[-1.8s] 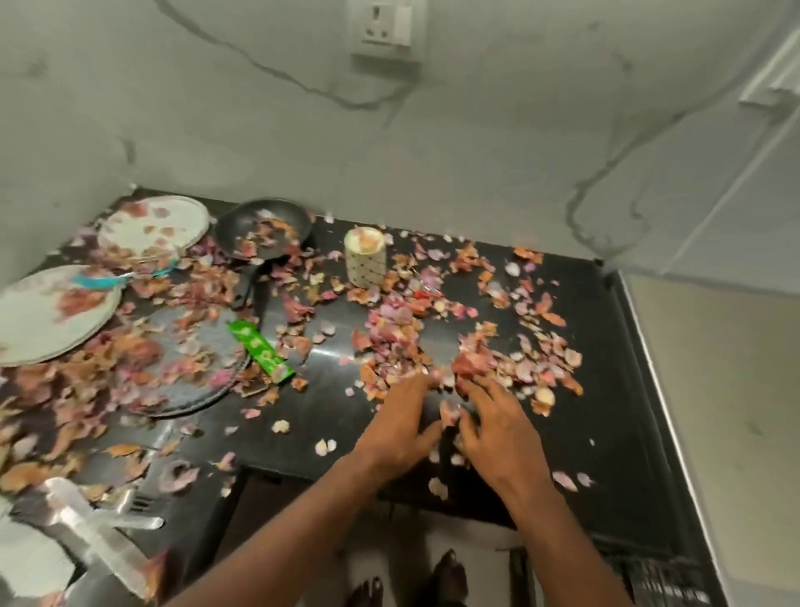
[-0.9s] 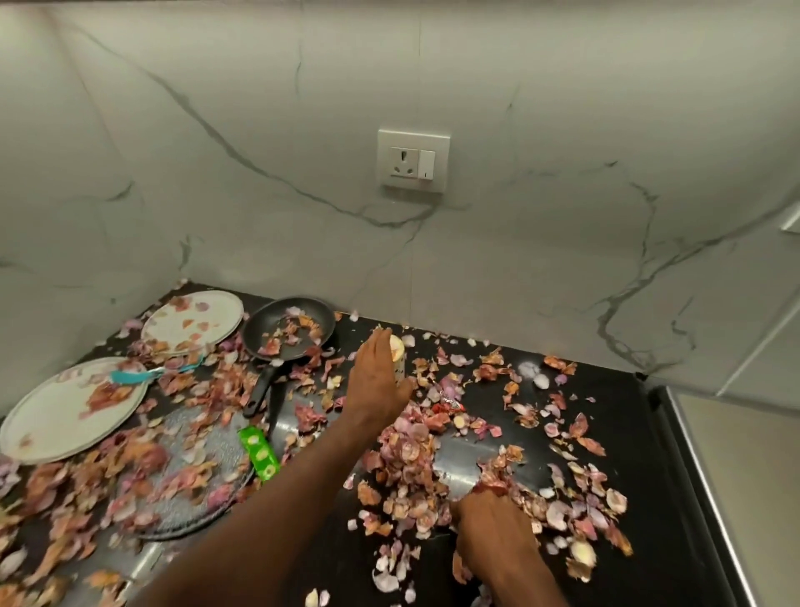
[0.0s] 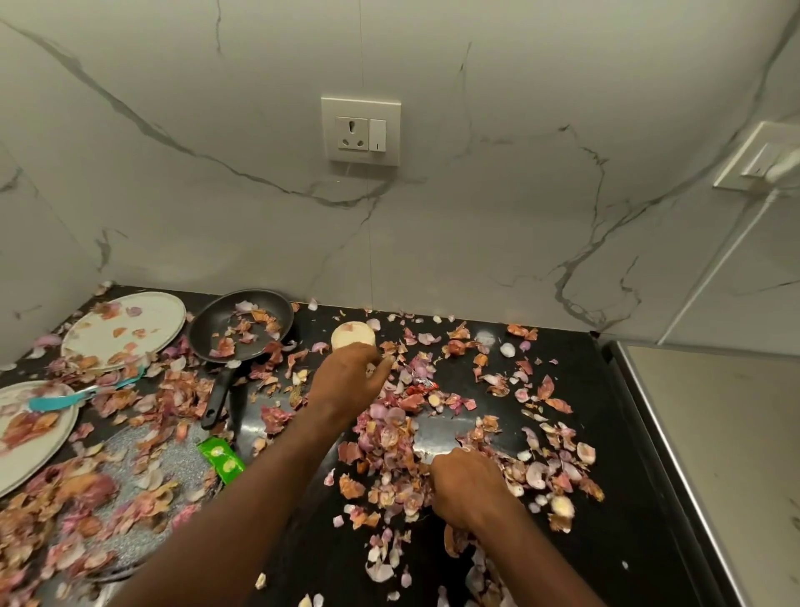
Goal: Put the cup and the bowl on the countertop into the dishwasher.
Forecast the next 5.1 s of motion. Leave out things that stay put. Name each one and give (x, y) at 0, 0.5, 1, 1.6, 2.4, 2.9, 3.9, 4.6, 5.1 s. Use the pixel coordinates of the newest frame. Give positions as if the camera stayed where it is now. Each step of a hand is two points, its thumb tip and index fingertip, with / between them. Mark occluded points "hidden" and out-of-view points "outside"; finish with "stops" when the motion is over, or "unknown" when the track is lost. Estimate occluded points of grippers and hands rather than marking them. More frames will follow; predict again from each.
cream patterned cup: (354, 342) (364, 345) (364, 345) (413, 397) outside outside outside hidden hidden
left hand: (391, 356)/(382, 360) (374, 362)/(358, 335) (377, 365)/(349, 326) (386, 370)/(400, 380) outside/(627, 590) outside outside outside outside
right hand: (443, 485)/(443, 479) (445, 484)/(440, 473) (445, 482)/(442, 474) (446, 492)/(436, 485) outside outside outside outside unknown

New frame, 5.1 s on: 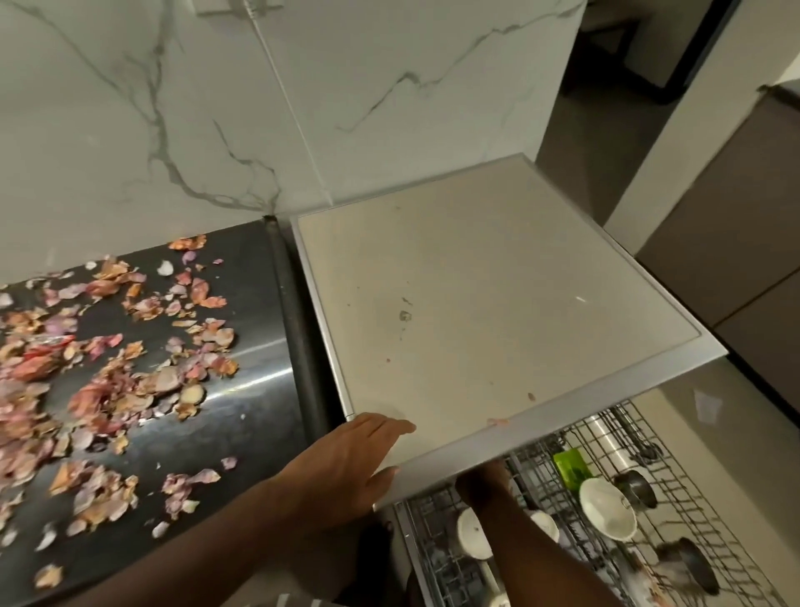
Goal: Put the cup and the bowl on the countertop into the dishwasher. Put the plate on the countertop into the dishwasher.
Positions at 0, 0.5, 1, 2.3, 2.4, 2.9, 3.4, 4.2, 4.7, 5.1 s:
left hand: (401, 465)/(418, 417) (417, 474)/(431, 423) (432, 500)/(440, 445) outside outside outside outside outside outside outside

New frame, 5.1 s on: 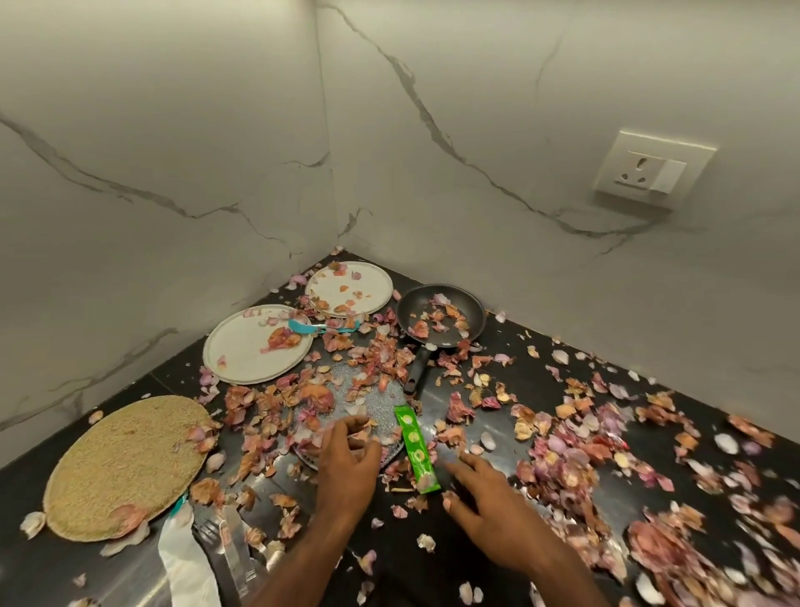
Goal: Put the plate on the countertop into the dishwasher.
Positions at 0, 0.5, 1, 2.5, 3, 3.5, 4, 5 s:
left hand: (375, 438)/(368, 418) (518, 534)/(523, 517) outside unknown
right hand: (445, 497)/(445, 452) outside/(618, 587) outside unknown

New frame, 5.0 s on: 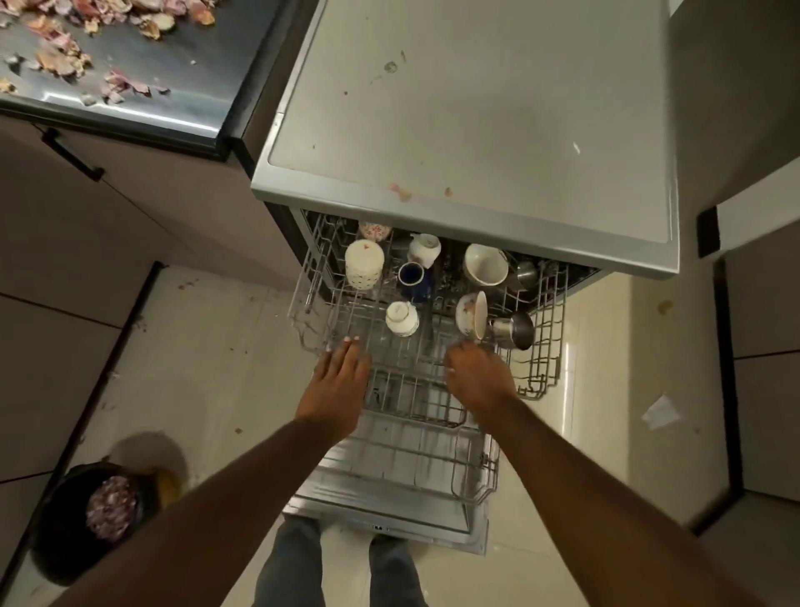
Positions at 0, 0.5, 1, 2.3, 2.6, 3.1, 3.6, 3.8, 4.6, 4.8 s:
wire dishwasher cup rack: (428, 300) (426, 306) (420, 299) (411, 252) (411, 252) (411, 252) (411, 252) (411, 252) hidden hidden
left hand: (349, 389)/(364, 345) (369, 367)/(364, 363) (395, 362)/(401, 358) (399, 335)/(409, 314) (355, 448)/(358, 435) (230, 439)/(212, 396) outside outside outside outside
right hand: (451, 365)/(450, 356) (451, 248)/(461, 169) (455, 248)/(458, 164) (461, 255)/(460, 168) (459, 248)/(459, 168) (281, 418)/(292, 339) (25, 420)/(44, 340) outside outside outside

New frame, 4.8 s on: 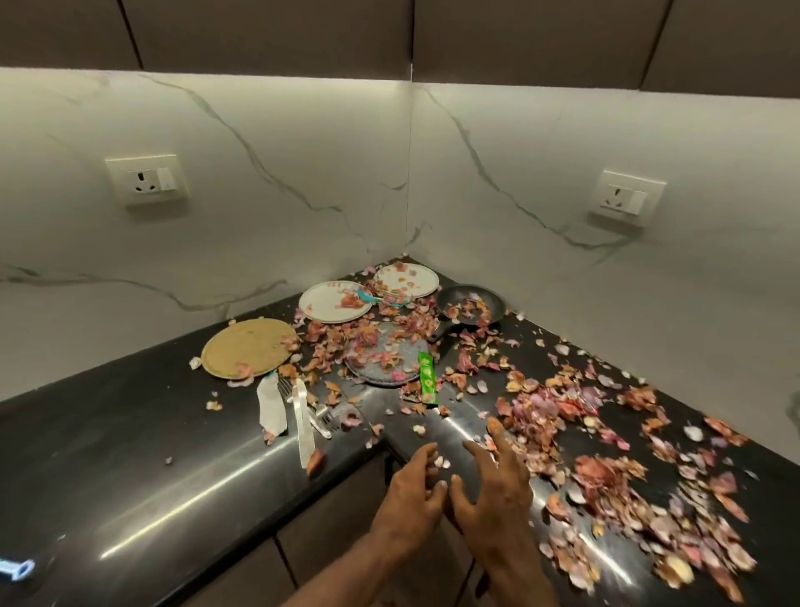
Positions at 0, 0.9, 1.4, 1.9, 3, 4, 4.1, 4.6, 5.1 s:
grey speckled plate: (389, 354) (391, 362) (397, 345) (387, 286) (554, 360) (565, 367) (568, 367) (582, 381) (595, 378)
small black and teal frying pan: (470, 307) (470, 307) (470, 307) (470, 307) (469, 305) (468, 313) (465, 297) (488, 328) (482, 333)
left hand: (446, 484)/(439, 443) (360, 362)/(340, 362) (365, 327)/(359, 334) (391, 291)/(384, 275) (457, 336)/(443, 330) (448, 333)/(448, 337) (445, 322)/(454, 341) (459, 346)/(449, 357) (467, 374)/(448, 355)
right hand: (452, 484)/(464, 445) (394, 383)/(397, 357) (409, 384)/(404, 351) (436, 365)/(433, 343) (576, 356)/(573, 352) (594, 368)/(592, 361) (597, 370)/(595, 363) (616, 390)/(612, 385) (631, 384)/(624, 383)

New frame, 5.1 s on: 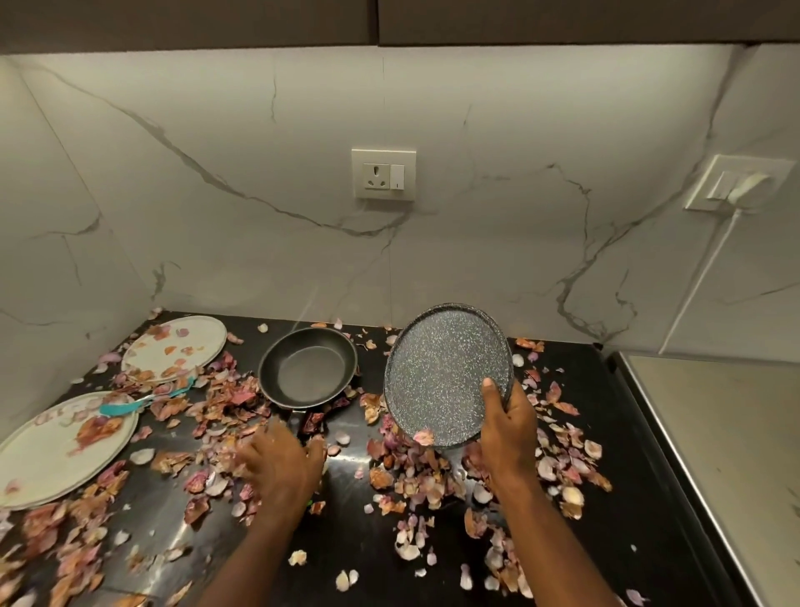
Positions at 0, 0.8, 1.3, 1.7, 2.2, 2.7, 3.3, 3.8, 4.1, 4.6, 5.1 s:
grey speckled plate: (448, 375) (492, 390) (610, 430) outside outside outside outside outside outside outside outside
left hand: (319, 440)/(284, 429) (409, 441)/(400, 426) (536, 434)/(537, 449) (686, 583)/(687, 591) outside outside outside outside outside outside outside
right hand: (488, 377)/(480, 377) (535, 397)/(531, 387) (677, 460)/(668, 446) outside outside outside outside outside outside outside outside

